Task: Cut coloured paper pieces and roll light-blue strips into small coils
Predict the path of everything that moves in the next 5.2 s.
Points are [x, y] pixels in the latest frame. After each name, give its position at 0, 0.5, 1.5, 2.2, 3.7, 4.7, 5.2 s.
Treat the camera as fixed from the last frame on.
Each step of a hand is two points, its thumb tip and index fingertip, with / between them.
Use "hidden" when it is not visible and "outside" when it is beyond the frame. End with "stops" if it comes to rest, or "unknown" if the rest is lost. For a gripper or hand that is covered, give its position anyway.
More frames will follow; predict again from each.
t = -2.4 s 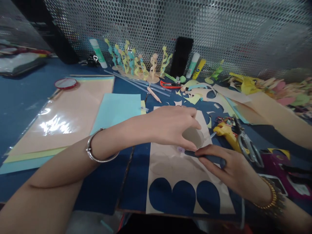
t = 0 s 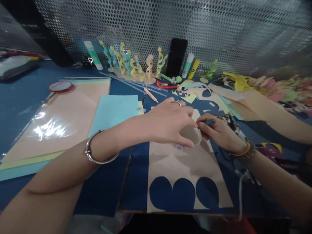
small white paper cup: [190, 136] [189, 137] [189, 137] [190, 137] [186, 121] [185, 122] [202, 139]
dark grey pen: [209, 122] [208, 154] [198, 159] [180, 156] [217, 150] [229, 144] [227, 140]
left hand: [196, 146]/[196, 131] [197, 147]/[195, 131] [195, 146]/[196, 131] [196, 146]/[195, 132] [192, 128]/[193, 113] [193, 129]/[194, 113] [214, 154]/[208, 135]
right hand: [198, 122]/[197, 126] [206, 155]/[204, 154] [192, 160]/[190, 160] [183, 166]/[179, 163] [223, 164]/[213, 158] [223, 155]/[213, 145] [221, 146]/[215, 137]

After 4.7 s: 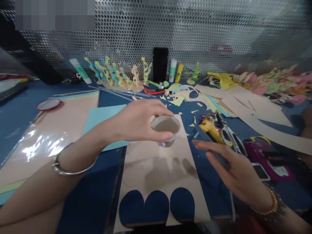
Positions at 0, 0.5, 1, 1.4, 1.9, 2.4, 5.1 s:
small white paper cup: [165, 129] [184, 143] stops
dark grey pen: [211, 144] [212, 140] [200, 157] [189, 173] [184, 171] [195, 159] hidden
left hand: [172, 135]/[174, 118] [195, 157]/[191, 137] [193, 156]/[190, 140] [193, 156]/[191, 139] [192, 155]/[190, 139] stops
right hand: [208, 156]/[197, 147] [207, 147]/[200, 139] unknown

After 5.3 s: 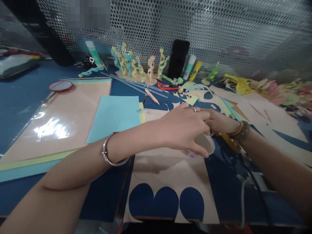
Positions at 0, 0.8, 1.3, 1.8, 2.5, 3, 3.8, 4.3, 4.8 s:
small white paper cup: [203, 145] [202, 145] [203, 144] [203, 145] [203, 138] [171, 138] [127, 78] stops
dark grey pen: hidden [220, 174] [197, 179] [193, 170] [259, 147] [260, 145] [252, 149] [223, 129] [198, 126]
left hand: [213, 157]/[206, 138] [212, 157]/[207, 137] [212, 156]/[207, 138] [213, 156]/[207, 138] [211, 149]/[210, 135] [192, 138]/[200, 113] [129, 63]/[129, 76] [122, 72]/[119, 64] [165, 111]/[165, 112]
right hand: [194, 118]/[192, 124] [212, 170]/[208, 167] [194, 182]/[191, 178] [189, 171]/[186, 171] [267, 142]/[258, 146] [258, 143]/[258, 142] [241, 146]/[236, 145] [208, 130]/[202, 121] [202, 133]/[195, 123]

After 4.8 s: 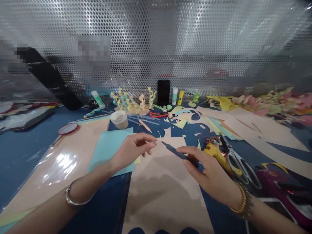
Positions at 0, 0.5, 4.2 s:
dark grey pen: [182, 155] [178, 160] [191, 137]
left hand: [153, 143]/[155, 142] [160, 159]/[164, 155] [145, 166]/[151, 150]
right hand: [187, 161]/[178, 154] [188, 166]/[176, 162] [193, 162]/[189, 153]

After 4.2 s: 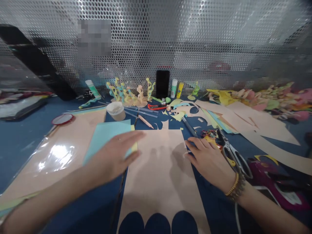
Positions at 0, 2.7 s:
peach paper sheet with round cutouts: [161, 174] [158, 139]
grey-handled scissors: [236, 159] [266, 145]
left hand: [141, 157]/[147, 141] [142, 136]/[145, 137]
right hand: [188, 154]/[185, 145] [255, 147]/[241, 158]

